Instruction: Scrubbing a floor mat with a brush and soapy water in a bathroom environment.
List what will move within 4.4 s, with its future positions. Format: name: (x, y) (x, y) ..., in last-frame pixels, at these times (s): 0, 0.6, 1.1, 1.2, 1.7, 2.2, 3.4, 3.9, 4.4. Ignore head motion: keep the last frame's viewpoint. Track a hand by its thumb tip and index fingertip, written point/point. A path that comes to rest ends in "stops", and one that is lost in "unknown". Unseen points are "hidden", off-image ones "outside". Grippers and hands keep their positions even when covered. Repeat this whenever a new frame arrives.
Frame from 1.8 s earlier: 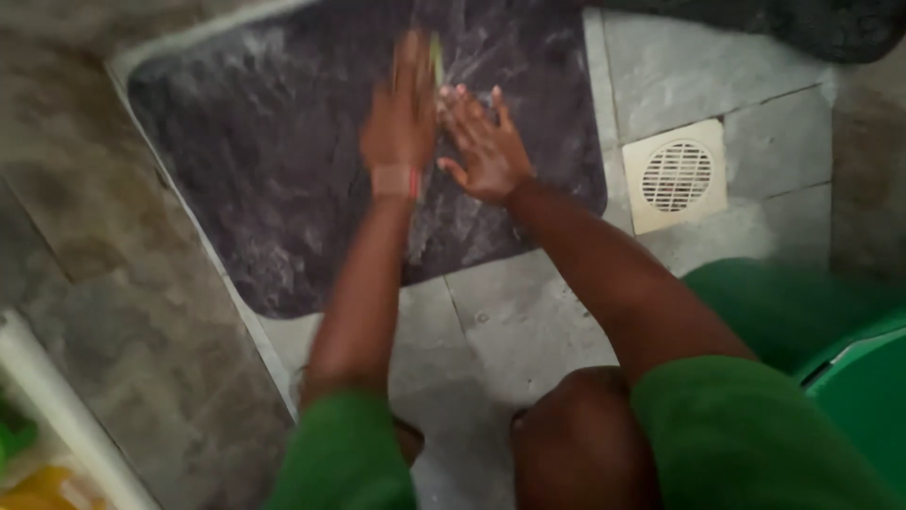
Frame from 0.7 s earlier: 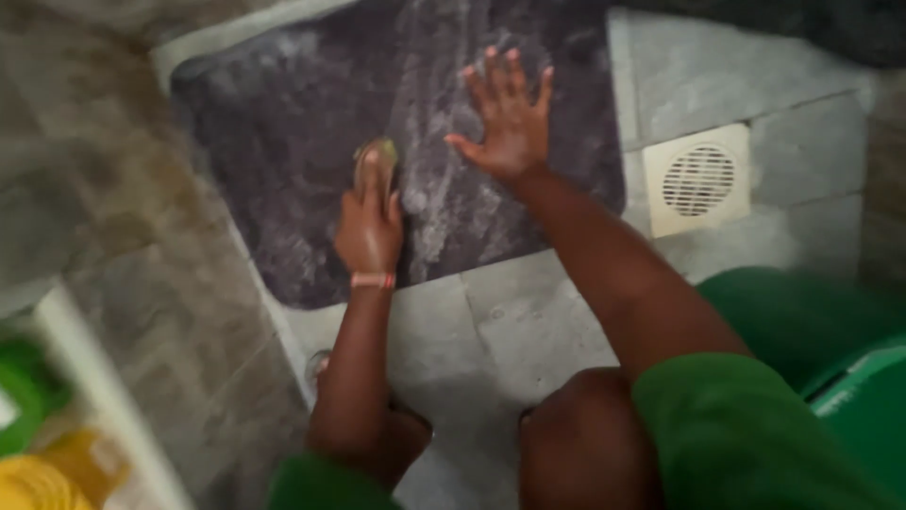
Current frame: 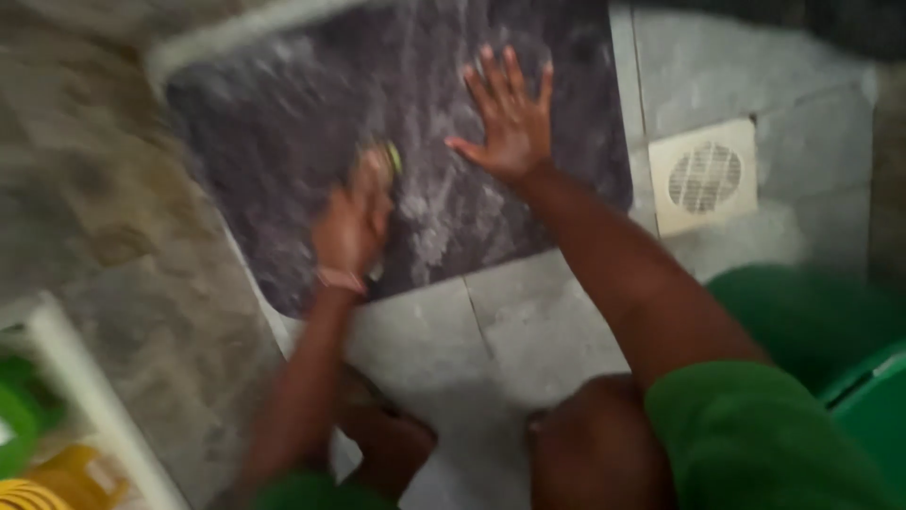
wooden scrub brush with green bristles: (372, 187) (391, 122) (392, 136) (294, 117) (340, 75) (272, 147) (366, 171) (387, 134) (429, 126)
left hand: (376, 194)/(358, 145) (397, 151)/(377, 105) (414, 157)/(408, 113) (348, 137)/(320, 91) (385, 103)/(364, 63) (308, 154)/(273, 104) (330, 239)/(285, 226) (311, 247)/(272, 240) (323, 235)/(279, 230)
right hand: (449, 140)/(471, 66) (457, 142)/(485, 63) (472, 169)/(482, 71) (473, 172)/(486, 73) (465, 171)/(485, 69) (472, 168)/(494, 64) (393, 204)/(397, 166) (378, 167)/(374, 145) (433, 154)/(394, 135)

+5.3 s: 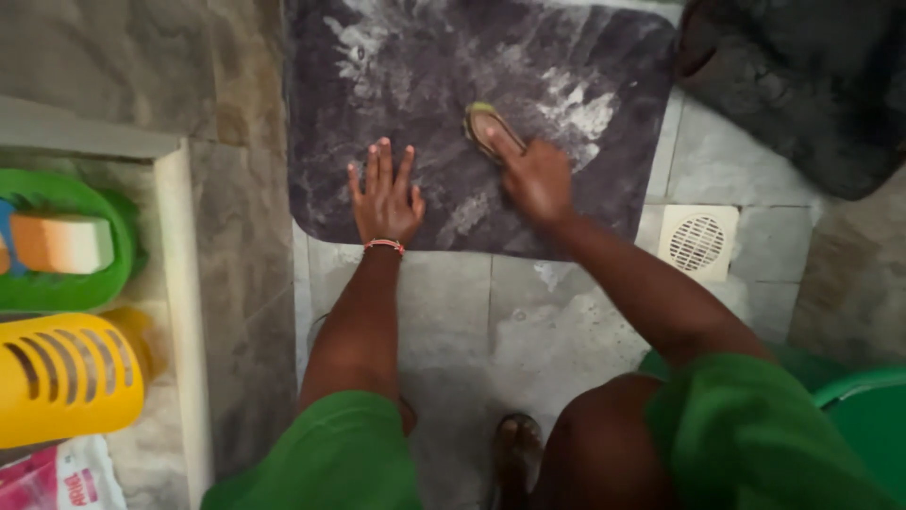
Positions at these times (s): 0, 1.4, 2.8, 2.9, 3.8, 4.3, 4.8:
wooden scrub brush with green bristles: (500, 140) (520, 121) (484, 131) (467, 131) (434, 59) (369, 19) (477, 24)
left hand: (416, 191)/(407, 149) (401, 188)/(395, 141) (501, 158)/(477, 135) (510, 147)/(458, 130) (466, 95)/(441, 49) (424, 59)/(417, 6) (472, 61)/(492, 6)
right hand: (519, 164)/(501, 120) (539, 148)/(537, 109) (512, 163)/(512, 138) (543, 152)/(518, 140) (598, 129)/(638, 97) (578, 119)/(635, 82) (549, 156)/(579, 98)

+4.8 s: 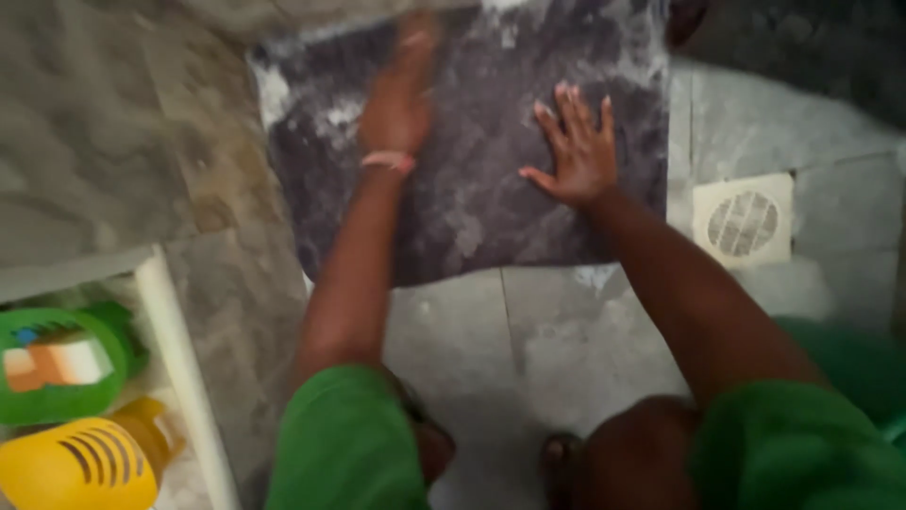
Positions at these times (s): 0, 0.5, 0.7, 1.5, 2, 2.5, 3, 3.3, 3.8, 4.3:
wooden scrub brush with green bristles: (413, 54) (468, 121) (376, 119) (514, 156) (353, 176) (352, 181) (357, 186) (356, 180) (341, 167) (336, 165)
left hand: (419, 90)/(422, 34) (457, 157)/(449, 110) (412, 162)/(402, 110) (521, 192)/(496, 150) (383, 200)/(340, 172) (385, 205)/(339, 176) (383, 201)/(337, 170) (386, 205)/(343, 172) (376, 194)/(331, 158) (366, 190)/(317, 163)
right hand: (521, 168)/(540, 102) (514, 141)/(540, 100) (503, 187)/(503, 140) (530, 159)/(528, 120) (494, 181)/(506, 129) (462, 197)/(468, 143) (478, 231)/(465, 173) (480, 166)/(461, 112) (422, 177)/(421, 124) (399, 169)/(390, 117)

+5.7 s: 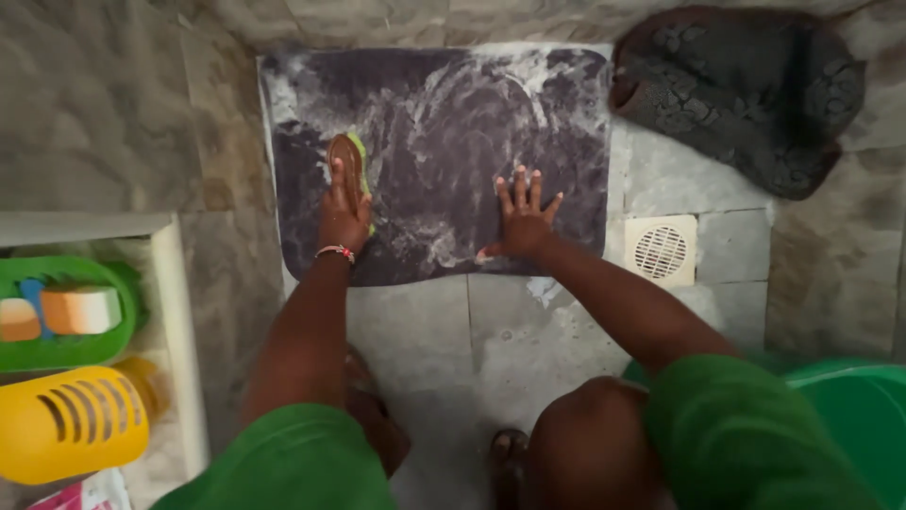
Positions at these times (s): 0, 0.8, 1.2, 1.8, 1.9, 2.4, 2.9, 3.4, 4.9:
wooden scrub brush with green bristles: (350, 176) (353, 173) (407, 109) (524, 56) (519, 60) (526, 65) (547, 86) (558, 84) (431, 71)
left hand: (364, 196)/(329, 157) (374, 219)/(338, 159) (408, 139)/(393, 77) (515, 85)/(540, 30) (512, 87)/(536, 33) (511, 99)/(535, 46) (527, 106)/(556, 55) (543, 89)/(559, 63) (427, 95)/(438, 38)
right hand: (480, 256)/(502, 178) (484, 227)/(505, 177) (481, 227)/(504, 173) (477, 224)/(504, 172) (494, 195)/(525, 166) (534, 176)/(557, 174) (531, 134)/(599, 113) (526, 134)/(602, 114) (524, 130)/(549, 94)

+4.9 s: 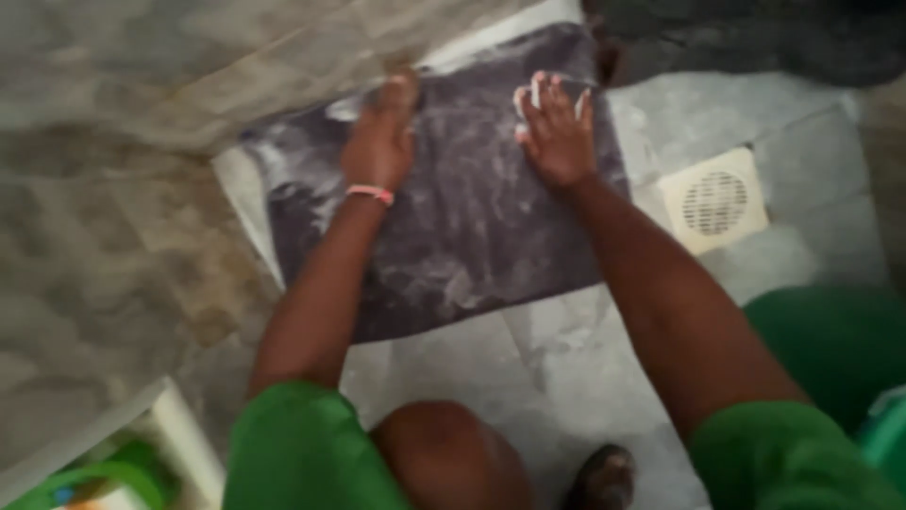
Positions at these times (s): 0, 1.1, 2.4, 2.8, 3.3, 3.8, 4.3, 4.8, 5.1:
wooden scrub brush with green bristles: (395, 105) (446, 110) (338, 229) (337, 252) (310, 179) (341, 226) (499, 271) (518, 271) (649, 251)
dark purple floor mat: (439, 187) (476, 201) (485, 199) stops
left hand: (401, 129)/(389, 72) (447, 130)/(434, 79) (359, 240)/(319, 212) (354, 260)/(320, 219) (333, 201)/(288, 152) (354, 215)/(338, 170) (488, 293)/(544, 273) (512, 301)/(543, 254) (637, 275)/(671, 236)
right hand: (511, 125)/(526, 76) (471, 128)/(512, 95) (407, 228)/(404, 192) (382, 290)/(371, 243) (420, 329)/(408, 297) (523, 317)/(522, 310) (532, 334)/(532, 334) (625, 285)/(656, 286) (622, 295)/(668, 284)

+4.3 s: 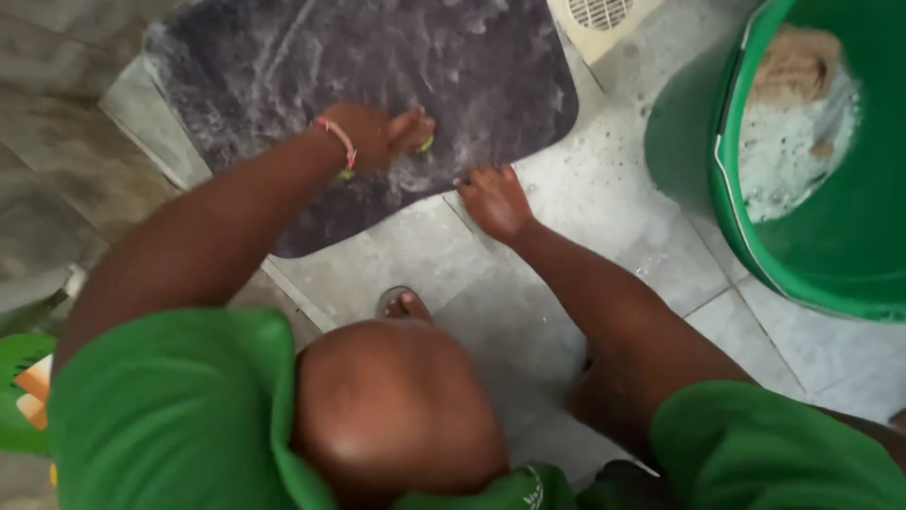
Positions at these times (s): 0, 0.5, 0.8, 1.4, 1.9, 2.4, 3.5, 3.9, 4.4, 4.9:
wooden scrub brush with green bristles: (396, 140) (417, 135) (539, 68) (544, 77) (501, 147) (499, 147) (389, 232) (411, 173) (380, 161) (335, 163)
dark purple floor mat: (362, 88) (362, 88) (362, 88) (362, 88) (382, 60) (412, 72) (387, 82) stops
left hand: (397, 168)/(440, 126) (424, 169)/(434, 108) (536, 97)/(555, 42) (540, 110)/(553, 48) (489, 163)/(517, 116) (496, 172)/(515, 117) (393, 249)/(405, 202) (421, 195)/(404, 144) (389, 170)/(337, 136) (338, 171)/(294, 139)
right hand: (462, 198)/(463, 199) (537, 119)/(565, 106) (538, 130)/(576, 100) (598, 119)/(595, 103) (578, 118)/(596, 99) (566, 102)/(583, 102) (494, 105)/(506, 61) (452, 137)/(464, 92) (414, 199)/(417, 148) (403, 212)/(393, 162)

